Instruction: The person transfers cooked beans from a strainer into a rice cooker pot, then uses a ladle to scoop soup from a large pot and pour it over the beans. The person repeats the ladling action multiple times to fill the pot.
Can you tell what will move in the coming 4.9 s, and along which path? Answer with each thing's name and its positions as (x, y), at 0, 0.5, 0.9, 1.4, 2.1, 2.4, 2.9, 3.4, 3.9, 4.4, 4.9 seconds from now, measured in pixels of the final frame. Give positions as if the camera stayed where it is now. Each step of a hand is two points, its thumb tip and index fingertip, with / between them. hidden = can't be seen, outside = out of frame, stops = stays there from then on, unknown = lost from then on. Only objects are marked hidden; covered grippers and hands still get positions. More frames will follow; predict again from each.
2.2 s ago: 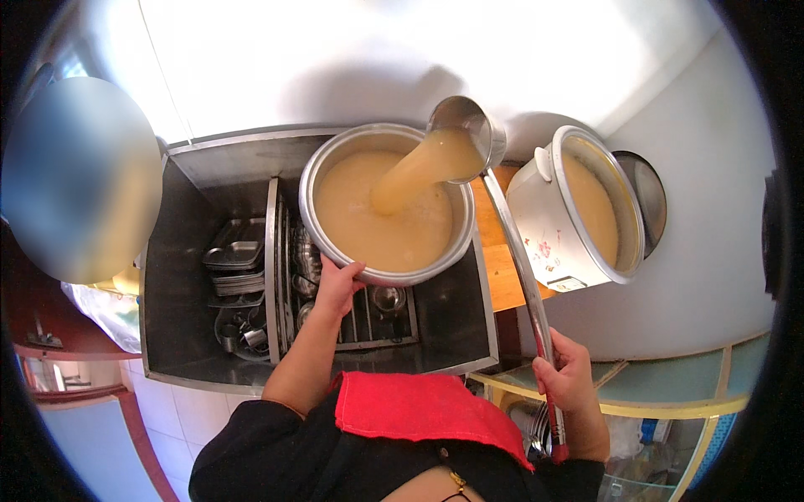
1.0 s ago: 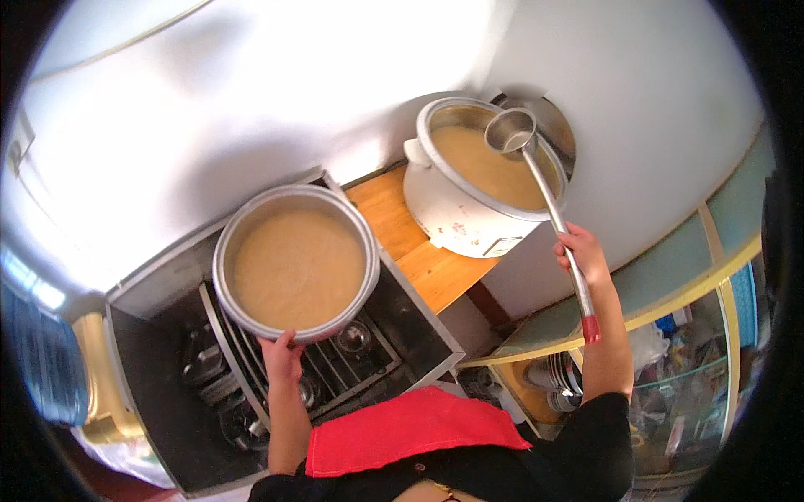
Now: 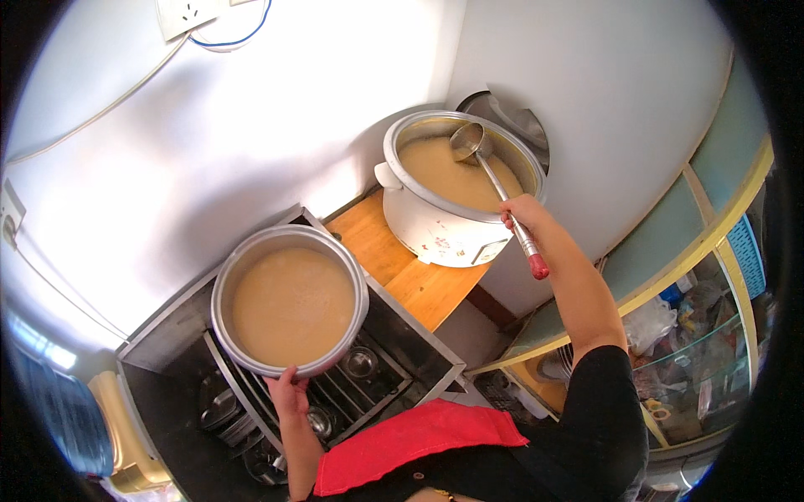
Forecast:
long steel ladle with red handle tip: (498, 186) (480, 185) (468, 194) (475, 201) (503, 195) (467, 212) (369, 313) (367, 311) (362, 289) (403, 258) (519, 194)
right hand: (502, 207)/(504, 215) (487, 204)/(488, 212) (473, 209)/(476, 216) (498, 222)/(490, 227) (552, 249)/(532, 246) (554, 285)/(528, 282) (468, 359)/(449, 357) (458, 370)/(447, 365) (461, 366)/(446, 338) (492, 344)/(473, 310) (536, 225)/(533, 227)

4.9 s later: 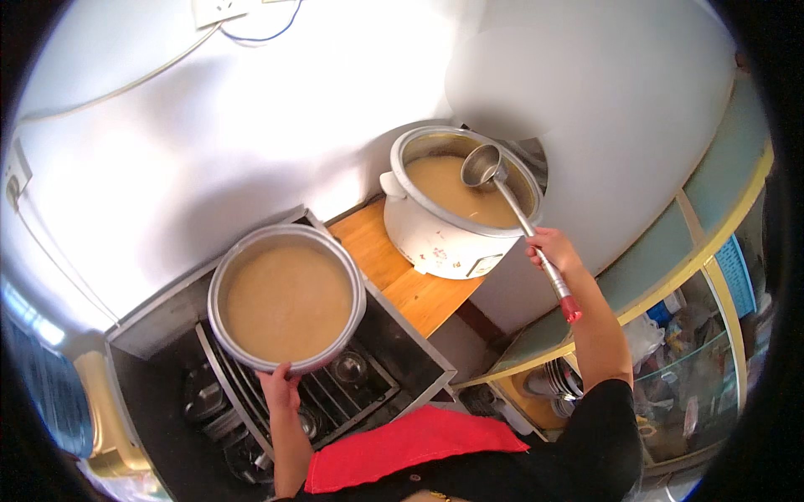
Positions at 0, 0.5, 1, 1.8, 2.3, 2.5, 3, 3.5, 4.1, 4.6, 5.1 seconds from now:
long steel ladle with red handle tip: (516, 210) (499, 203) (484, 198) (465, 213) (470, 217) (483, 213) (506, 201) (398, 282) (378, 307) (385, 285) (386, 265)
right hand: (530, 240)/(527, 242) (503, 227)/(504, 233) (487, 218)/(488, 224) (477, 226)/(483, 231) (487, 244)/(490, 250) (505, 251)/(503, 251) (563, 267)/(540, 247) (510, 345)/(474, 326) (470, 370)/(442, 335) (478, 367)/(458, 326) (479, 361)/(464, 317)

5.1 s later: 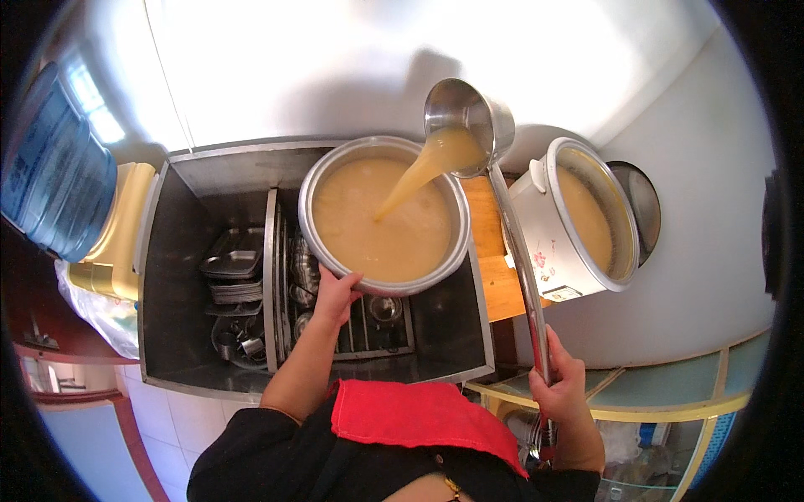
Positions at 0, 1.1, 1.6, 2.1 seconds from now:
long steel ladle with red handle tip: (516, 241) (626, 277) (615, 260) (606, 245)
right hand: (537, 374)/(549, 328) (623, 308)/(619, 303) (606, 277)/(602, 282) (596, 261)/(593, 266)

